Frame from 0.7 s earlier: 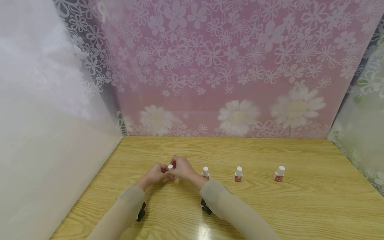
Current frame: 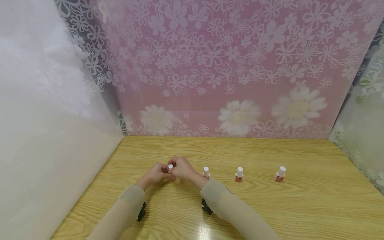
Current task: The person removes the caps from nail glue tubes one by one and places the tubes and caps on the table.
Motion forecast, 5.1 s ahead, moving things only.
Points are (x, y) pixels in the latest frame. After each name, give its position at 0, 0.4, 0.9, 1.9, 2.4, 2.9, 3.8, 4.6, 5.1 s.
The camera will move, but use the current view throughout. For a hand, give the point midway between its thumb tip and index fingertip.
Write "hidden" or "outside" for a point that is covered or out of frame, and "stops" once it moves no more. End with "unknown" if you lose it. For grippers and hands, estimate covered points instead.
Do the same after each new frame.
white nail glue brush cap: (170, 167) (171, 167) (171, 167) (171, 167) (171, 164) (171, 161) stops
right hand: (173, 168) (173, 169) (173, 167) (173, 167) (173, 164) (173, 160) stops

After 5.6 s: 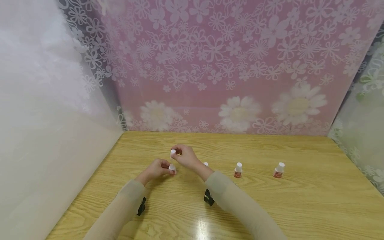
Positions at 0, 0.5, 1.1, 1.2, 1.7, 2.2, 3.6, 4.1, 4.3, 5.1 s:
white nail glue brush cap: (173, 153) (178, 146) (181, 145) (181, 145) (180, 146) (178, 147) (177, 164) (178, 167) stops
right hand: (175, 152) (180, 144) (185, 145) (185, 146) (185, 148) (182, 147) (182, 166) (182, 168) stops

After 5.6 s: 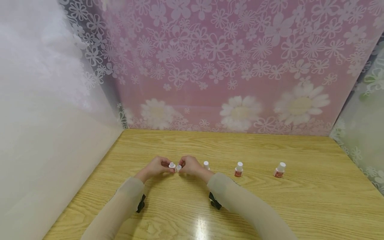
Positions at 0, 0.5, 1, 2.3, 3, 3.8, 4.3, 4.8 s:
left hand: (179, 169) (178, 169) (179, 169) (177, 163) (178, 157) (191, 157) (201, 157) (207, 159)
right hand: (183, 169) (183, 169) (183, 169) (181, 164) (189, 156) (202, 155) (212, 156) (217, 158)

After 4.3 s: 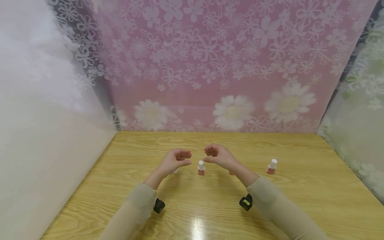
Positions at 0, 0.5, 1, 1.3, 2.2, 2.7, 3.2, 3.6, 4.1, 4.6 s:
left hand: (196, 156) (202, 158) (206, 162) (206, 164) (207, 170) stops
right hand: (207, 154) (211, 156) (210, 160) (209, 161) (203, 163) stops

